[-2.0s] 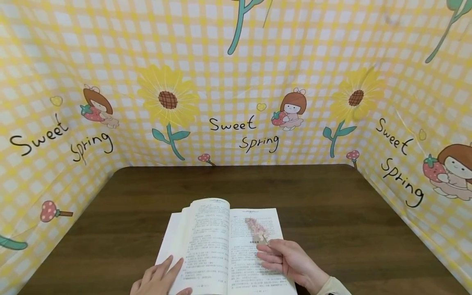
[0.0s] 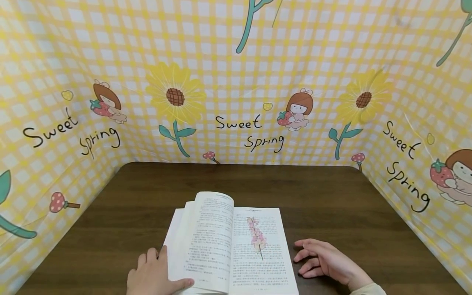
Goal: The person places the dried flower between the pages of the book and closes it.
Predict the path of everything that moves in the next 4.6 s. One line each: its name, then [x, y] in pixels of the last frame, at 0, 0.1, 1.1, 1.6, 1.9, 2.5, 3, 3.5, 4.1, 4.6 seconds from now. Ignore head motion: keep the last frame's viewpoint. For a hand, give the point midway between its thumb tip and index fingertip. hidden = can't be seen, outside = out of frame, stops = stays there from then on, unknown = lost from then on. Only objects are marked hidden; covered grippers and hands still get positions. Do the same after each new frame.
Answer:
book with magenta cover: [231, 247] [231, 248] [230, 249] [230, 249] [230, 249] [230, 247] [230, 246] [230, 244] [235, 240] [256, 244]
left hand: [173, 262] [171, 264] [166, 272] [163, 271] [166, 270] [163, 273] [163, 273] [165, 257] [184, 241] [232, 248]

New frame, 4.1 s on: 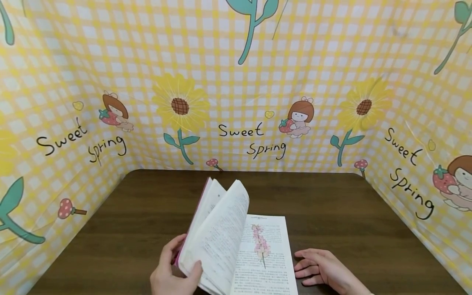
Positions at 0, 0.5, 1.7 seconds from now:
book with magenta cover: [236, 246] [257, 249] hidden
left hand: [185, 246] [233, 254] unknown

